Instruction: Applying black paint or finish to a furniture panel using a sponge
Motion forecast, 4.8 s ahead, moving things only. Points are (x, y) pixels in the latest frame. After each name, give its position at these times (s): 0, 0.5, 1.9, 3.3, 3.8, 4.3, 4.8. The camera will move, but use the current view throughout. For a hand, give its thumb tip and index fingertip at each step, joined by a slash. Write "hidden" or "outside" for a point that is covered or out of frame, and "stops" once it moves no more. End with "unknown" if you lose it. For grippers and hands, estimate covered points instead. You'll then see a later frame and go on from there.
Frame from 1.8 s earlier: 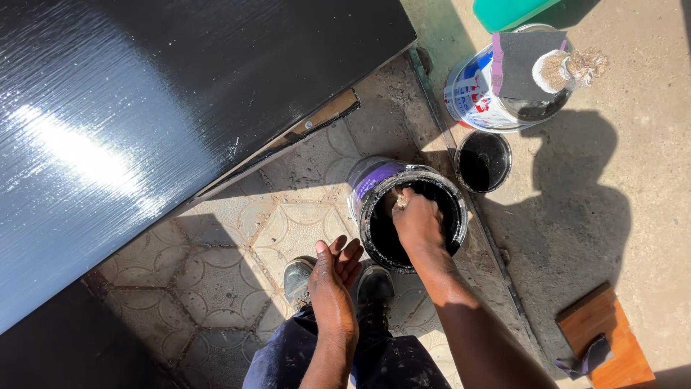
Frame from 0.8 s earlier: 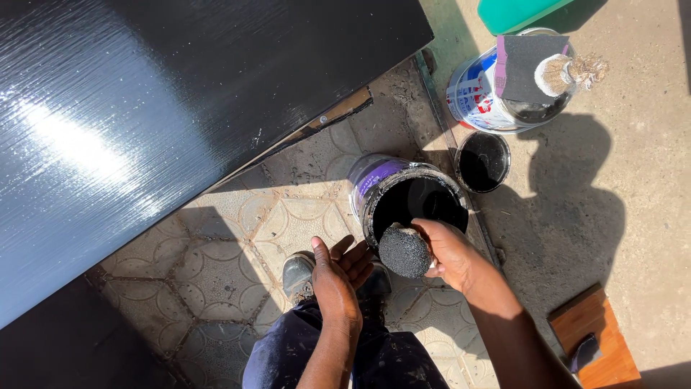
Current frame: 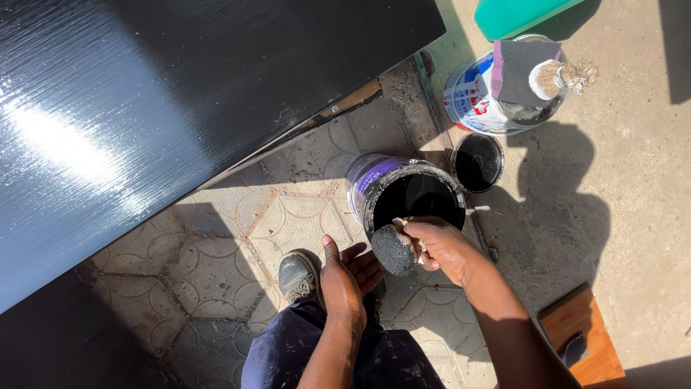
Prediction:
round cloth-wrapped sponge pad: (395, 249) (390, 251) (527, 45) (184, 100) (263, 2) outside (283, 309)
left hand: (323, 241)/(368, 244) (316, 242)/(360, 236) (315, 333)/(354, 297) outside outside unknown
right hand: (403, 231)/(412, 233) (383, 240)/(395, 231) (542, 24)/(559, 4) (157, 95)/(230, 69) outside outside (320, 302)/(299, 320)

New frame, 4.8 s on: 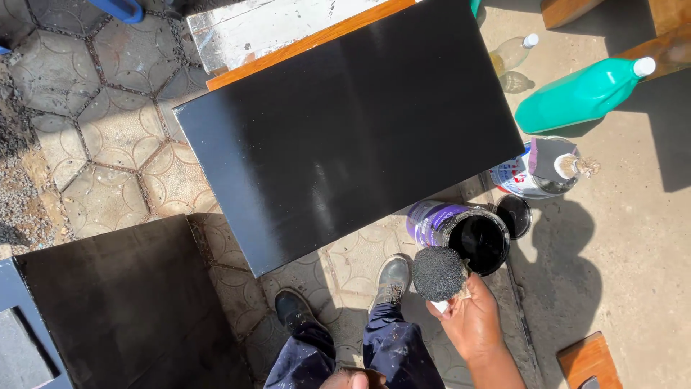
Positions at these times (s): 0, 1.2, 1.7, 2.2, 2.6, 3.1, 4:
round cloth-wrapped sponge pad: (439, 274) (387, 207) (263, 305) (478, 280) (499, 259) (464, 233) (458, 237)
left hand: (367, 366)/(385, 350) (426, 341)/(443, 348) unknown
right hand: (461, 272)/(449, 280) (392, 210)/(396, 208) (277, 313)/(282, 303) (486, 294)/(483, 293) (518, 258)/(517, 256) (468, 236)/(473, 229) (465, 230)/(474, 232)

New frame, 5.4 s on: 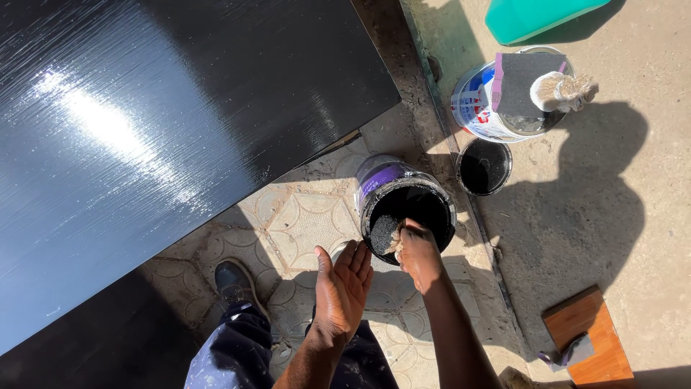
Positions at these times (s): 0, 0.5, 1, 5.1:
round cloth-wrapped sponge pad: (387, 236) (399, 244) (413, 239) outside
left hand: (316, 251)/(356, 238) (314, 251)/(352, 237) (303, 273)/(336, 259) unknown
right hand: (404, 234)/(400, 238) (397, 234)/(405, 241) (440, 230)/(426, 248) outside

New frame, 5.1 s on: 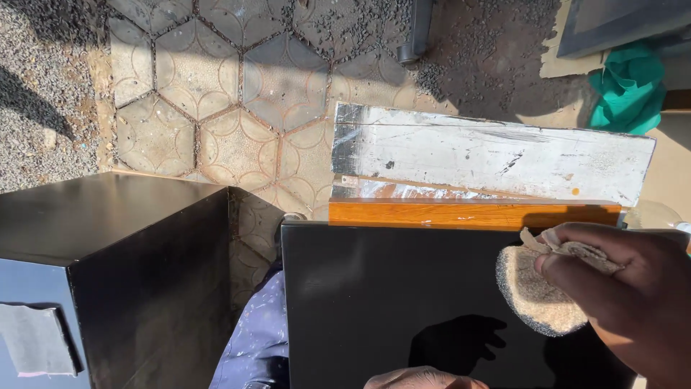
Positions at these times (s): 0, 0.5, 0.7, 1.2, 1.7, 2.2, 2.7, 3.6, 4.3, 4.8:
round cloth-wrapped sponge pad: (543, 287) (361, 247) (331, 223) (270, 220) outside outside outside outside outside outside
right hand: (543, 250)/(548, 239) (327, 215)/(350, 199) (283, 195)/(312, 201) (217, 215)/(250, 203) (276, 365)/(280, 366) outside outside outside outside outside

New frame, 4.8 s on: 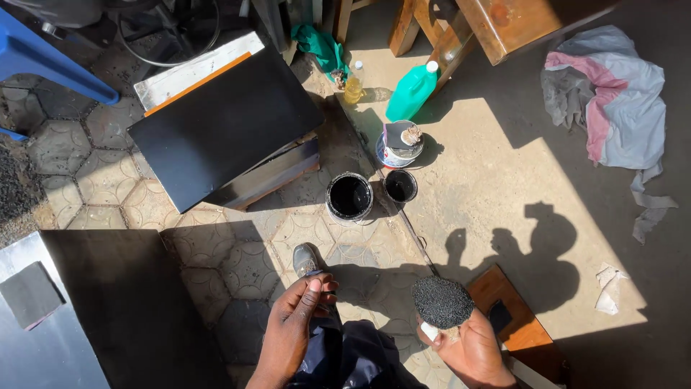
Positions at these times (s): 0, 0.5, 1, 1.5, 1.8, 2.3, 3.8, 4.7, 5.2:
round cloth-wrapped sponge pad: (443, 304) (382, 239) (339, 203) (353, 224) (391, 208) (405, 197) (403, 191) stops
left hand: (316, 281)/(334, 277) (323, 205)/(332, 209) (318, 220)/(331, 218) (318, 226)/(333, 222) (361, 225)/(372, 227) (381, 217)/(386, 219) (320, 252)/(332, 250) (118, 163)/(148, 167) (113, 150)/(150, 149)
right hand: (452, 301)/(432, 295) (397, 239)/(387, 250) (346, 200)/(342, 198) (361, 217)/(361, 221) (398, 209)/(389, 207) (410, 204)/(407, 193) (367, 200)/(364, 195) (305, 62)/(311, 78) (306, 65)/(301, 91)

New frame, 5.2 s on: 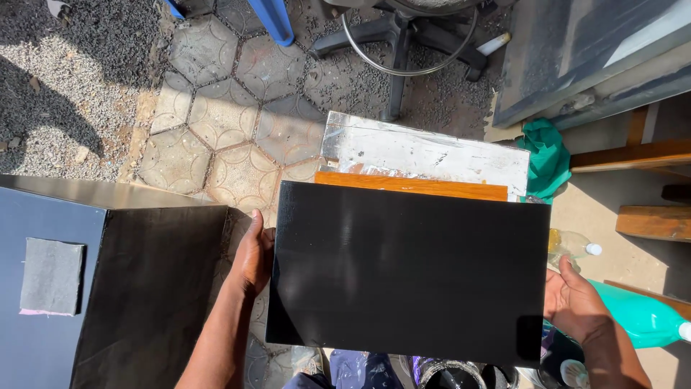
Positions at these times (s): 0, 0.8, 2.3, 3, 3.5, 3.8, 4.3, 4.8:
glossy black furniture panel: (410, 270) (420, 282) (418, 271) (416, 271) (405, 278) (406, 280) (410, 271) (428, 278)
left hand: (257, 207)/(298, 236) (316, 176)/(292, 187) (316, 181)/(287, 186) (236, 191)/(271, 225) (222, 247)/(269, 271) (219, 259)/(261, 287) (227, 218)/(249, 275) (260, 194)/(279, 251)
right hand: (564, 255)/(520, 264) (549, 256)/(512, 265) (534, 285)/(520, 283) (550, 269)/(527, 278) (559, 284)/(525, 295) (553, 292)/(523, 300) (553, 287)/(522, 294) (567, 277)/(538, 291)

